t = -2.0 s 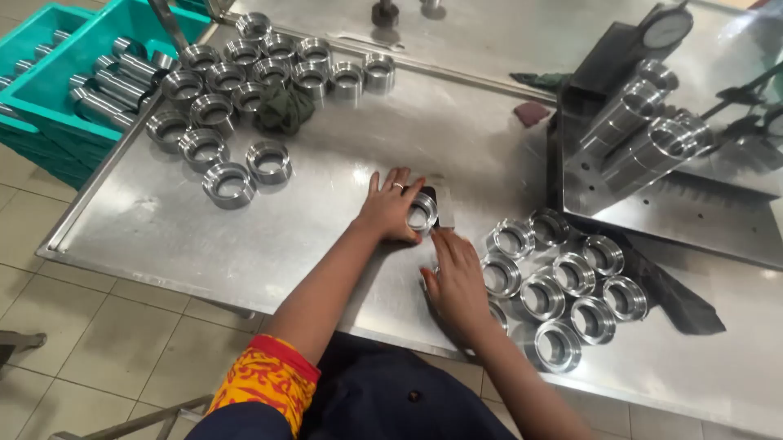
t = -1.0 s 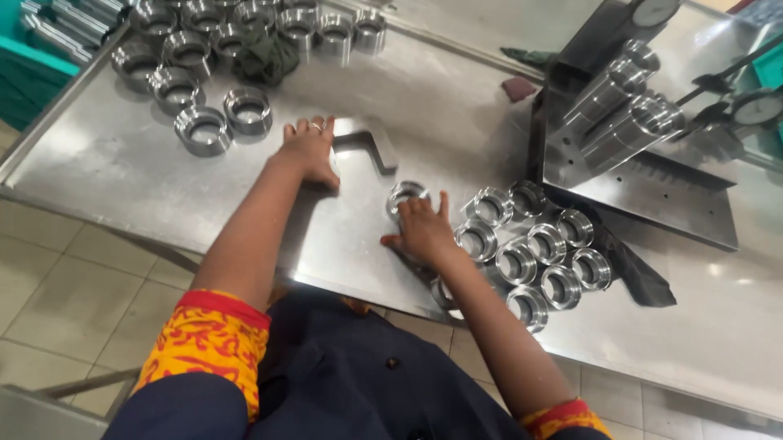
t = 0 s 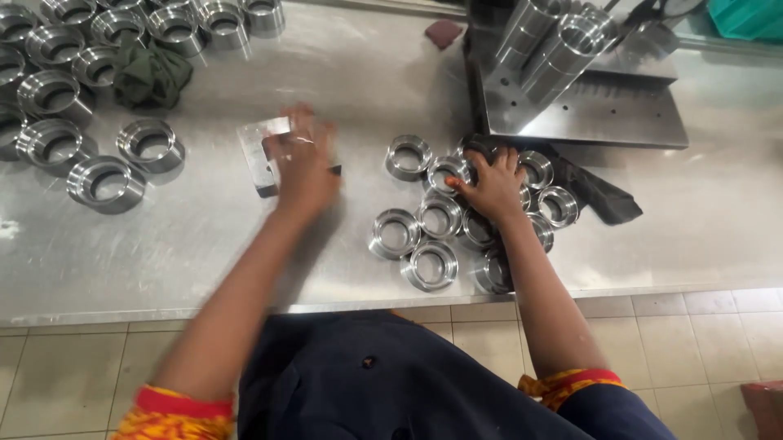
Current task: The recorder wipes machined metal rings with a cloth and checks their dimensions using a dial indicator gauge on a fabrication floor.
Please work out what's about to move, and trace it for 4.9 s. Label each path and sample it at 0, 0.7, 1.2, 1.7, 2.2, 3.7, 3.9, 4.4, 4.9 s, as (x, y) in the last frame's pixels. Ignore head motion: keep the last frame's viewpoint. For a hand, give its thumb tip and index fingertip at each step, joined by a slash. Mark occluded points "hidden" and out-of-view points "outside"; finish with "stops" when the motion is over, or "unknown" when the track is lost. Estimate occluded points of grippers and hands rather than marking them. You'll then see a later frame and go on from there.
U-shaped steel gauge: (272, 132) (306, 120) stops
machined steel ring: (449, 175) (432, 180) (436, 169) stops
machined steel ring: (557, 207) (557, 207) (566, 226) (568, 201) stops
left hand: (334, 176)/(331, 125) (438, 208)/(421, 164) (274, 240)/(275, 223) (246, 254)/(220, 235) (264, 245)/(252, 220) (307, 275)/(288, 250) (308, 280)/(294, 251) (324, 291)/(305, 268) (341, 307)/(319, 281)
right hand: (446, 181)/(469, 150) (450, 189)/(461, 166) (581, 220)/(597, 196) (571, 253)/(590, 243) (574, 262)/(585, 259) (574, 261)/(575, 253) (642, 261)/(651, 252) (656, 242)/(664, 234) (670, 231)/(674, 222)

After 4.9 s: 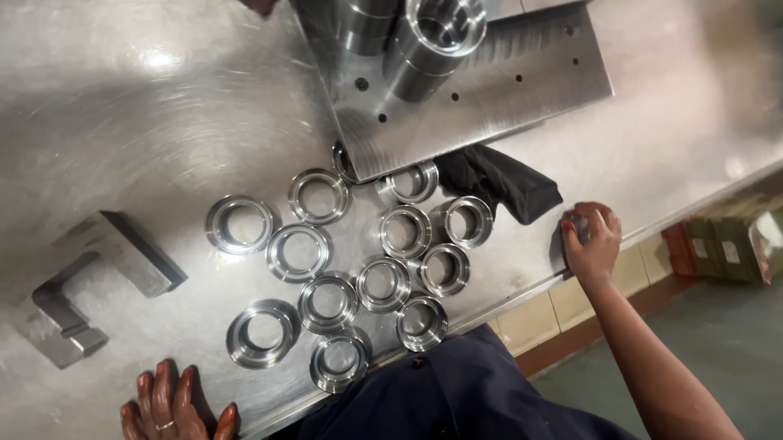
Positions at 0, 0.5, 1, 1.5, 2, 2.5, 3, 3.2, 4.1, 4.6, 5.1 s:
dark wiping cloth: (507, 181) (507, 181) (507, 181) (507, 181) (427, 187) (428, 183) (453, 270) (477, 265) (433, 267) (463, 268) (492, 275)
left hand: (225, 405)/(188, 374) (220, 384)/(154, 386) (160, 393)/(138, 406) (206, 365)/(155, 365) (196, 371)/(148, 371) (211, 372)/(161, 381) (410, 309)/(402, 274) (437, 314)/(443, 300) (378, 290)/(358, 274) (438, 309)/(429, 301) (414, 332)/(430, 308)
right hand: (568, 223)/(573, 215) (540, 279)/(540, 275) (564, 265)/(566, 263) (522, 253)/(532, 234) (466, 223)/(467, 206) (464, 222)/(459, 211) (483, 297)/(478, 283) (506, 306)/(504, 284) (501, 237)/(498, 226) (503, 246)/(502, 242) (572, 247)/(566, 246)

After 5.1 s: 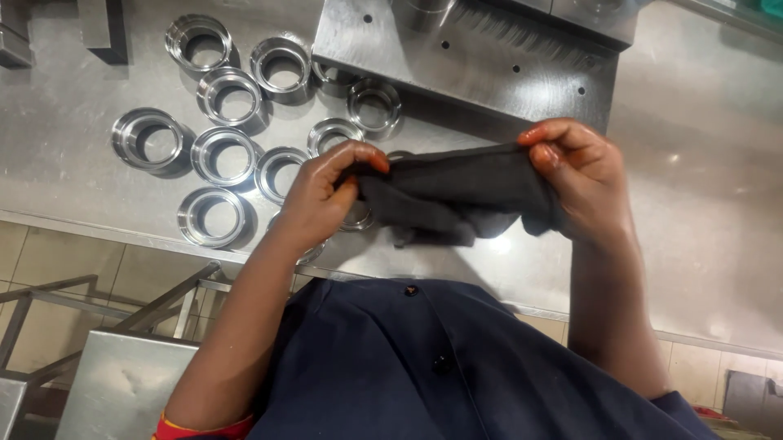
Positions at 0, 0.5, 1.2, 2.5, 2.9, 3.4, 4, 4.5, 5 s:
dark wiping cloth: (458, 191) (549, 184) (498, 164) (539, 192) (529, 172) (473, 260) (464, 232) (640, 192) (496, 187)
machined steel ring: (403, 172) (403, 172) (403, 172) (403, 172) (403, 172) (403, 172) (403, 172) (443, 193) (524, 230)
left hand: (355, 188)/(378, 163) (294, 149)/(315, 133) (460, 187)/(450, 155) (475, 214)/(479, 169) (405, 156)/(403, 126) (484, 225)/(487, 204) (429, 193)/(421, 181) (458, 231)/(450, 191) (527, 262)/(533, 241)
right hand: (536, 150)/(528, 142) (617, 120)/(640, 106) (504, 157)/(501, 157) (615, 159)/(602, 143) (654, 185)/(651, 180) (466, 256)/(473, 169) (512, 285)/(502, 268) (666, 225)/(623, 186) (481, 226)/(475, 219)

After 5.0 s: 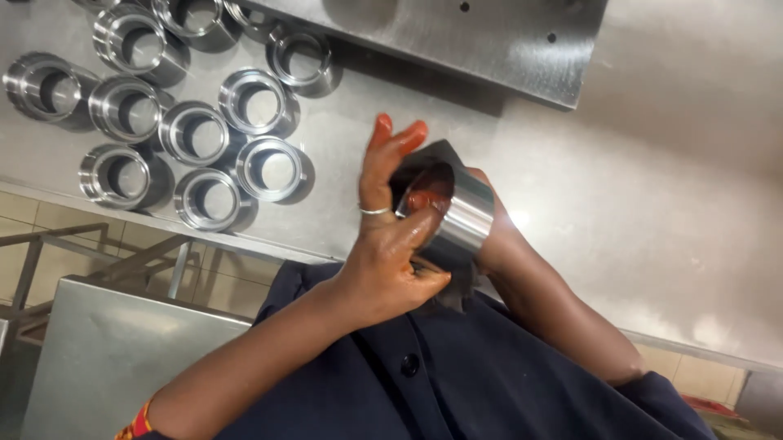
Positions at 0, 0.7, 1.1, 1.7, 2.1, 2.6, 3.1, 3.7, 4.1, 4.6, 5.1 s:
dark wiping cloth: (438, 165) (455, 162) (447, 231) (446, 159) (440, 184) outside outside (488, 216) (463, 175) (443, 188) (435, 217)
machined steel ring: (450, 210) (406, 192) (372, 177) (394, 191) (407, 158) outside outside (487, 173) (501, 153) stops
machined steel ring: (270, 169) (270, 169) (270, 169) (270, 169) (270, 169) (293, 178) (301, 178) (369, 172) (435, 221) (356, 192) (369, 165)
left hand: (452, 246)/(454, 222) (425, 240)/(426, 168) (346, 172)/(386, 130) (334, 139)/(391, 135) (358, 127)/(421, 127) (327, 202)/(284, 191) (328, 196)/(303, 183) (387, 222)/(385, 125) (436, 241)/(446, 212) (394, 237)/(387, 135) (333, 143)/(389, 110)
right hand: (417, 206)/(415, 198) (433, 180)/(436, 157) (418, 222)/(433, 213) (430, 198)/(448, 182) (415, 219)/(430, 189) outside outside (487, 222)/(482, 203) (406, 189)/(420, 153) (428, 173)/(432, 150) (419, 185)/(432, 150)

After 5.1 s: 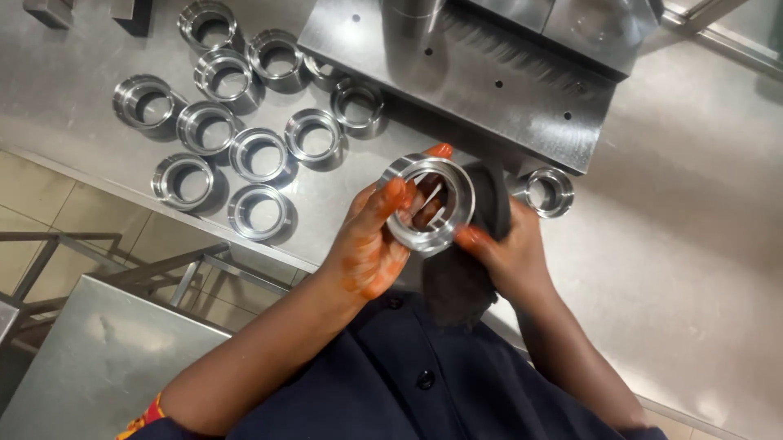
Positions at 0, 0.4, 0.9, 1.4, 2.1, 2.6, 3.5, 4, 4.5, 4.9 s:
dark wiping cloth: (467, 257) (463, 233) (528, 164) (632, 104) (580, 39) (594, 225) (478, 245) (448, 265) (467, 214) (436, 246)
machined steel ring: (427, 203) (420, 245) (502, 140) (610, 23) (609, 108) (609, 167) (584, 203) stops
machined steel ring: (259, 213) (259, 213) (259, 213) (266, 218) (272, 223) (312, 239) (451, 262) (430, 211) (413, 199) (431, 208)
left hand: (390, 183)/(434, 160) (394, 207)/(422, 213) (393, 198)/(375, 155) (308, 189)/(262, 159) (298, 222)/(267, 214) (332, 259)/(323, 246) (473, 294)/(464, 255) (381, 207)/(433, 182) (368, 178)/(410, 179) (402, 186)/(431, 185)
right hand: (456, 226)/(467, 198) (445, 264)/(439, 231) (507, 186)/(521, 159) (572, 47)/(593, 46) (588, 49)/(596, 42) (587, 193)/(612, 192) (453, 237)/(478, 217) (427, 288)/(454, 280) (436, 237)/(462, 200) (430, 279)/(436, 251)

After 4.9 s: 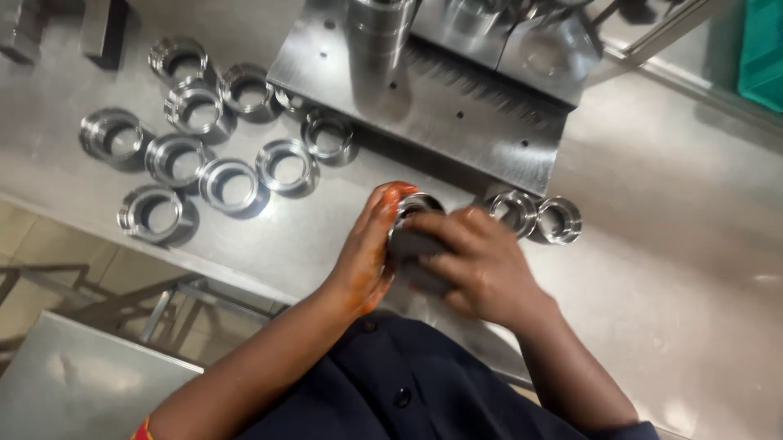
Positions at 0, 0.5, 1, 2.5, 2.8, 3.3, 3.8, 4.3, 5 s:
dark wiping cloth: (421, 254) (558, 85) (548, 40) (451, 312) (453, 202) (480, 215) (454, 275) (421, 225) (560, 48)
machined steel ring: (416, 218) (558, 60) (569, 27) (529, 238) stops
machined steel ring: (327, 134) (327, 134) (327, 134) (459, 255) (458, 249) (419, 227) (420, 212) (408, 234) (571, 26)
machined steel ring: (284, 166) (292, 153) (296, 147) (277, 193) stops
left hand: (387, 196)/(415, 194) (342, 175)/(309, 126) (334, 172)/(307, 126) (449, 293)/(460, 263) (451, 295)/(468, 246) (422, 260)/(433, 179) (400, 209)/(434, 172) (387, 186)/(414, 193) (309, 202)/(272, 177)
right hand: (416, 287)/(421, 259) (550, 104)/(555, 87) (528, 55)/(561, 58) (426, 243)/(428, 240) (442, 227)/(445, 214) (470, 222)/(469, 200) (440, 229)/(438, 218) (410, 255)/(416, 229) (550, 75)/(561, 52)

